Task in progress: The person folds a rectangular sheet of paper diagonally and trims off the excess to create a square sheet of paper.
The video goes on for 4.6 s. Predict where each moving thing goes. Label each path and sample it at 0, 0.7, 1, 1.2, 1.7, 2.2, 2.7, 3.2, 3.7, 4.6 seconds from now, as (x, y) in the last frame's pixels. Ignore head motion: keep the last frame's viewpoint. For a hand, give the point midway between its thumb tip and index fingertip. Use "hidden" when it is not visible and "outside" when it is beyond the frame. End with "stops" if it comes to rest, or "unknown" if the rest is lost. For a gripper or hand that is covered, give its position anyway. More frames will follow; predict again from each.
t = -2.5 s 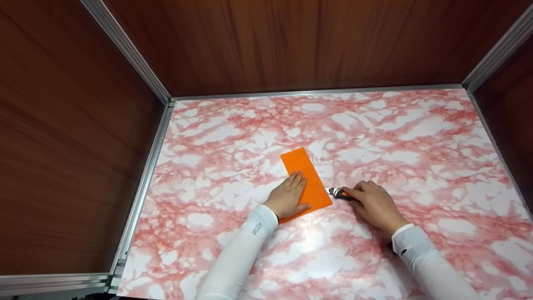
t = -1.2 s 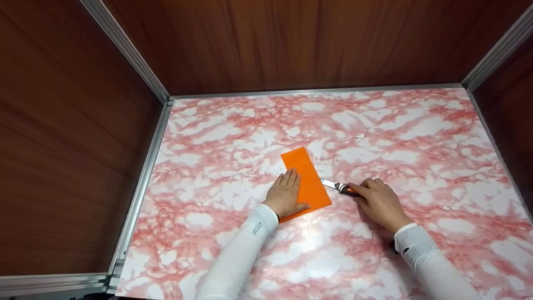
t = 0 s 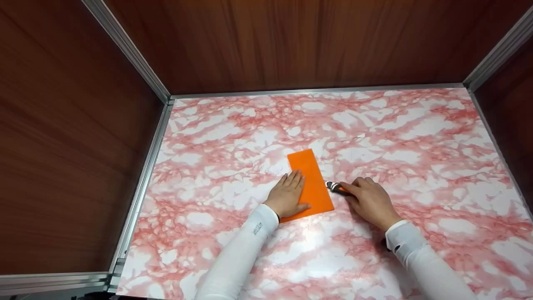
black and orange utility knife: (341, 188) (348, 188) (343, 185) (340, 183) (338, 180) (344, 178) (345, 179) (337, 176) (335, 174) (341, 171)
right hand: (347, 188) (353, 186) (347, 184) (344, 182) (344, 179) (350, 177) (349, 178) (342, 174) (340, 172) (346, 170)

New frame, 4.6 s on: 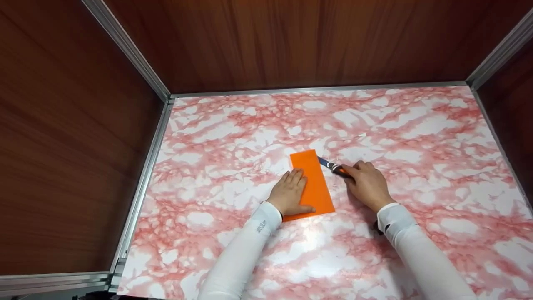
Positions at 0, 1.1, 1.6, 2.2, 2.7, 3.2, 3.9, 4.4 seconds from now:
black and orange utility knife: (342, 171) (336, 166) (342, 162) (365, 160) (401, 163) (403, 164) stops
right hand: (347, 169) (338, 163) (346, 161) (369, 159) (407, 161) (407, 162) (407, 160) (334, 179)

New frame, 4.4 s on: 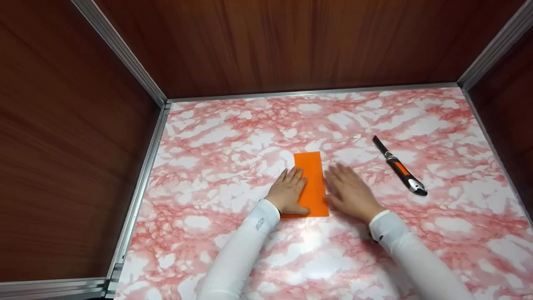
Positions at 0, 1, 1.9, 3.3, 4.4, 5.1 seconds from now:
orange paper sheet: (302, 193) (302, 195) (302, 195) (302, 195) (307, 194) (313, 186)
narrow orange paper strip: (311, 183) (311, 184) hidden (358, 183) stops
left hand: (313, 191) (297, 197) unknown
right hand: (330, 181) (310, 191) unknown

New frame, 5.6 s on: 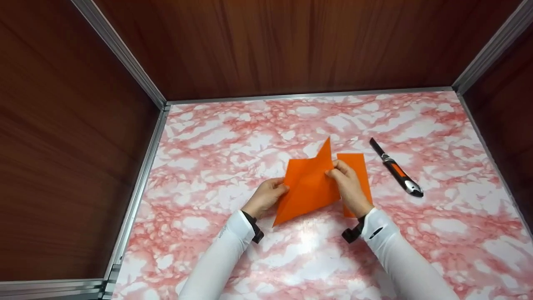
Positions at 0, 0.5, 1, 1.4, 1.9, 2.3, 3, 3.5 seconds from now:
left hand: (294, 181) (279, 171) (276, 170) (276, 174) (276, 174) (275, 174) (280, 169) (297, 196)
right hand: (330, 169) (336, 170) (337, 176) (336, 182) (334, 183) (332, 178) (320, 175) (320, 174)

